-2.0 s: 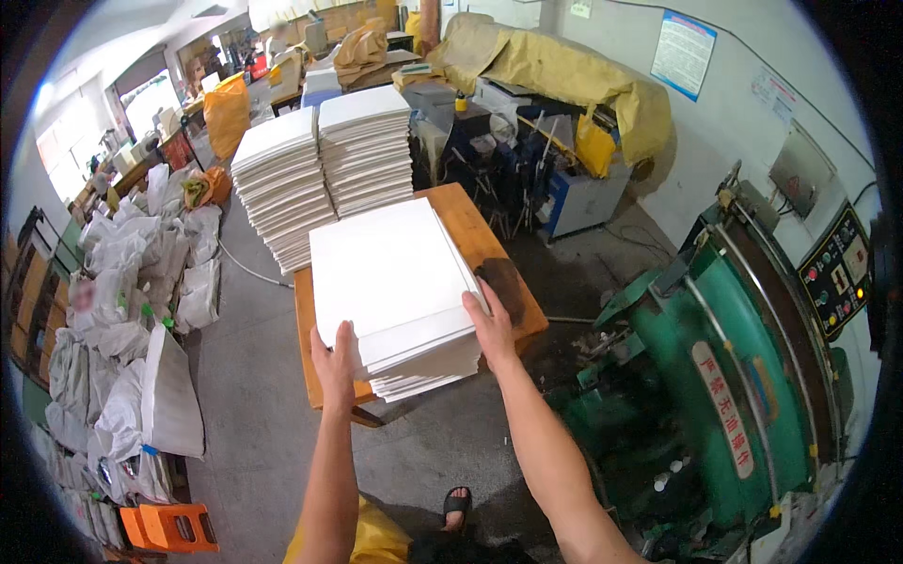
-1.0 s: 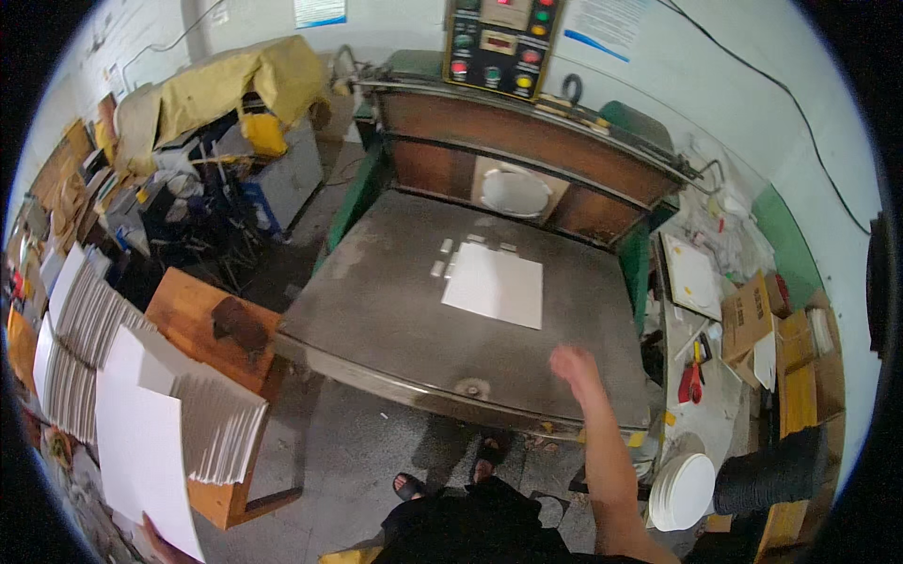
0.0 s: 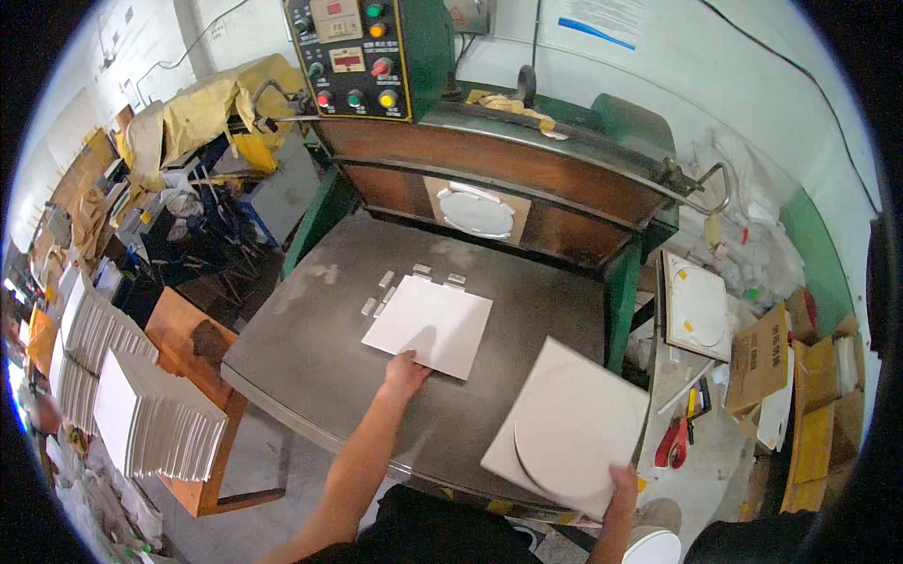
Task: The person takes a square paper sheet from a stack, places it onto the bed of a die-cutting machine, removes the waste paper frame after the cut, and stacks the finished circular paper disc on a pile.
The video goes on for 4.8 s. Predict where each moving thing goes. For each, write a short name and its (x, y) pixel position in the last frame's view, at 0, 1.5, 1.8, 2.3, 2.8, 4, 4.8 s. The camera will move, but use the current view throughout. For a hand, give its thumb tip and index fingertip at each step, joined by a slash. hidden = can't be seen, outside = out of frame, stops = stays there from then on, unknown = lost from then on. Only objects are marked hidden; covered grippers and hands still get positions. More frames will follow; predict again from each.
white paper sheet (cut into a disc): (571, 427) outside outside stops
white paper sheet (cut into a disc): (430, 324) (451, 300) (451, 300) (451, 300) (451, 300) (451, 300) (448, 316)
white paper sheet (cut into a disc): (116, 406) (116, 406) (116, 406) (116, 406) (116, 406) (140, 457) (385, 455)
left hand: (413, 349)/(421, 342) (614, 538)/(626, 526) (625, 550)/(631, 540) (602, 535)/(604, 526) (190, 422)/(189, 413) (125, 483)/(135, 478) (355, 477)/(366, 471)
right hand: (615, 469)/(614, 453) outside outside outside (527, 535)/(525, 537) (417, 527)/(425, 524) (485, 326)/(483, 327)

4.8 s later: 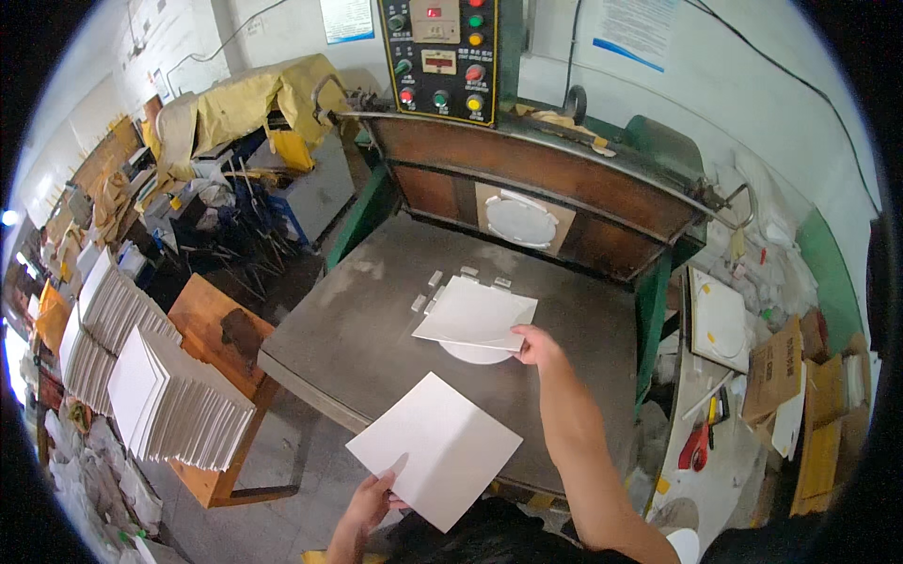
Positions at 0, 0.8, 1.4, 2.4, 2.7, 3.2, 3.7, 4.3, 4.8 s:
white paper sheet (cut into a disc): (477, 316) (535, 277) (455, 316) outside outside outside outside outside (651, 558)
white paper sheet (cut into a disc): (435, 448) (441, 375) (466, 365) (609, 544) (591, 541) (560, 535) (559, 524) (575, 522) (489, 372)
left hand: (391, 477)/(400, 471) (407, 409)/(407, 397) (430, 348)/(432, 332) (551, 517)/(562, 517) (551, 547)/(556, 549) (543, 533)/(547, 535) (540, 527)/(543, 534) (542, 514)/(555, 497) (465, 370)/(471, 364)
right hand: (512, 326)/(509, 327) (554, 314)/(548, 317) (489, 331)/(490, 332) outside outside outside outside outside outside

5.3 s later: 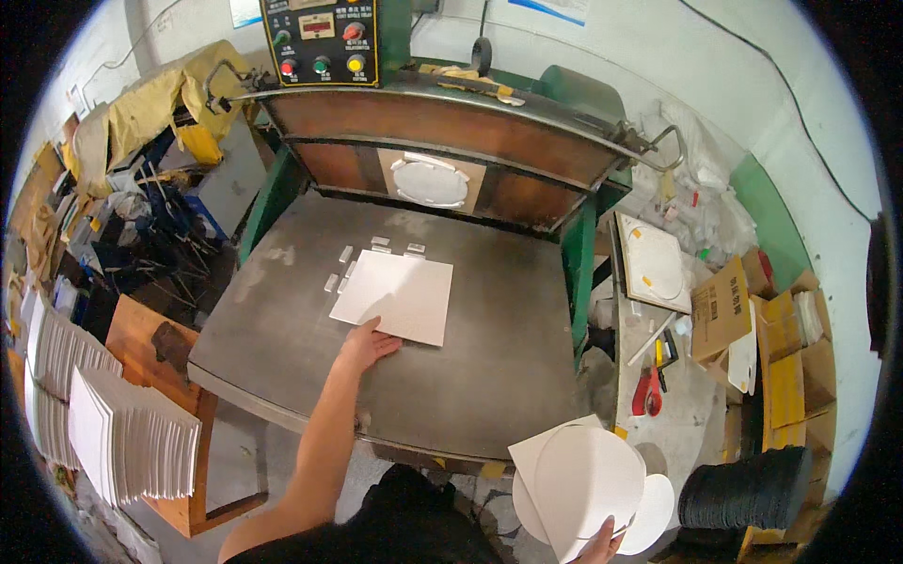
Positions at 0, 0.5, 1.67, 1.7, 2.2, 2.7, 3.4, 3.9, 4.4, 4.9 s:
white paper sheet (cut into a disc): (586, 482) (576, 467) (632, 560) outside outside outside (649, 518) (648, 513) (648, 508) (648, 504)
white paper sheet (cut into a disc): (90, 430) (90, 430) (90, 430) (90, 430) (90, 430) (90, 430) (90, 430) (90, 430) (102, 428) (113, 492)
white paper frame with round hole: hidden hidden (630, 556) (625, 558) outside outside outside hidden hidden hidden
left hand: (376, 321)/(380, 323) (337, 330)/(331, 321) (606, 543)/(652, 496) (604, 544)/(650, 500) (572, 560)/(572, 549) (598, 527)/(605, 518) (625, 493)/(618, 480) (380, 431)/(377, 420) (101, 479)/(106, 482) (132, 550)/(131, 542)
right hand: (613, 518)/(618, 513) (601, 513)/(610, 509) outside outside outside outside outside (526, 505)/(524, 503) (440, 486)/(441, 483) (457, 353)/(451, 355)

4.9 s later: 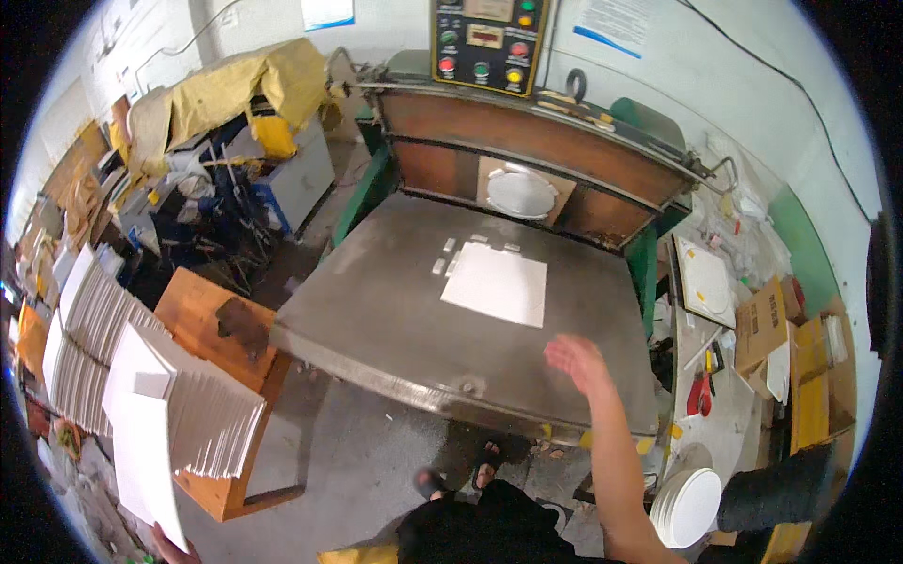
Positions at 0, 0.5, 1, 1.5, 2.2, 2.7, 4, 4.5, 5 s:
white paper sheet (cut into a disc): (497, 283) (498, 280) (633, 375) (626, 417) (649, 464) (713, 496) hidden hidden (697, 500)
white paper sheet (cut into a disc): (145, 458) (471, 405) (503, 289) (499, 289) (516, 292) (516, 292) hidden hidden hidden
white paper sheet (cut into a disc): (137, 357) (137, 357) (137, 357) (137, 357) (137, 357) (137, 357) (137, 357) (143, 418) (157, 414)
white paper frame with round hole: hidden hidden hidden hidden (644, 516) outside hidden hidden hidden
left hand: (154, 525)/(153, 516) (428, 457)/(420, 441) (486, 325)/(486, 319) (541, 315)/(529, 287) (622, 434)/(617, 432) (683, 482)/(685, 480) (147, 470)/(143, 472) (154, 489)/(155, 481) (163, 486)/(157, 467)
right hand: (563, 340)/(554, 343) (531, 290)/(527, 290) (658, 412)/(657, 402) (651, 466)/(657, 461) (634, 520)/(634, 512) outside (545, 483)/(543, 482) (501, 478)/(503, 478) (500, 460)/(496, 457)

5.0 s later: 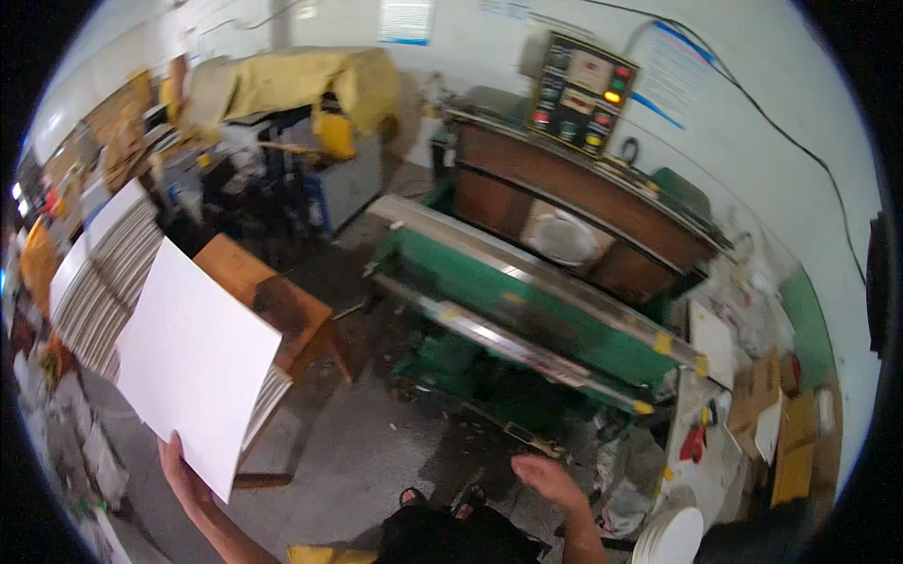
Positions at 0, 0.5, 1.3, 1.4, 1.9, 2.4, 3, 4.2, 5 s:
white paper sheet (cut into a disc): hidden (537, 318) (651, 389) (649, 417) (651, 463) (637, 509) (683, 545) hidden (678, 541)
white paper sheet (cut into a disc): (195, 362) (472, 436) (533, 319) (539, 320) (535, 318) (547, 309) stops
white paper sheet: hidden (163, 336) (163, 336) (163, 336) (163, 336) (163, 336) (163, 336) (163, 336) (254, 346)
white paper frame with round hole: hidden hidden hidden hidden hidden (633, 559) outside hidden hidden
left hand: (180, 437)/(175, 416) (422, 463)/(423, 456) (524, 347)/(525, 344) (526, 350)/(525, 350) (566, 348)/(566, 326) (620, 476)/(622, 471) (667, 532)/(666, 528) (139, 410)/(134, 415) (204, 407)/(206, 386)
right hand: (523, 468)/(517, 466) (572, 338)/(571, 343) (666, 428)/(665, 417) (662, 458)/(665, 447) (665, 503)/(669, 502) outside outside (523, 505)/(524, 513) (509, 498)/(511, 501)

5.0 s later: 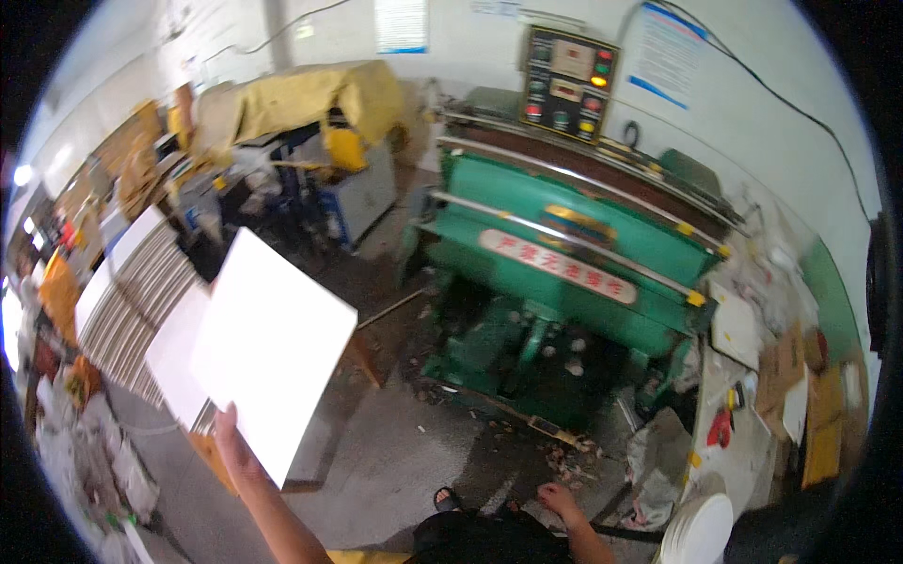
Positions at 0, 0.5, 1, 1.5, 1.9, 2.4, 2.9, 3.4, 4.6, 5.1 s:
white paper sheet (cut into a disc): (559, 298) (559, 298) (549, 308) (647, 313) (677, 401) (670, 422) (685, 490) (725, 530) hidden hidden
white paper sheet: (272, 350) (458, 358) (509, 410) (542, 321) (554, 311) (552, 310) (552, 310) (552, 310) hidden hidden
white paper sheet: (174, 352) (174, 352) (174, 352) (174, 352) (174, 352) (174, 352) (174, 352) (174, 352) (174, 352) (193, 357)
white paper frame with round hole: hidden hidden hidden hidden hidden hidden (656, 549) outside hidden hidden
left hand: (228, 409)/(230, 391) (395, 385)/(395, 368) (468, 442)/(460, 429) (533, 344)/(534, 343) (557, 345)/(549, 331) (604, 350)/(603, 338) (657, 462)/(660, 455) (697, 511)/(699, 505) (193, 429)/(172, 433) (178, 428)/(180, 423)
right hand: (535, 491)/(538, 494) (641, 389)/(631, 381) (576, 320)/(572, 324) (665, 356)/(659, 351) (682, 453)/(683, 445) (674, 490)/(674, 484) (650, 560)/(646, 555) outside (533, 493)/(533, 497) (519, 495)/(521, 500)

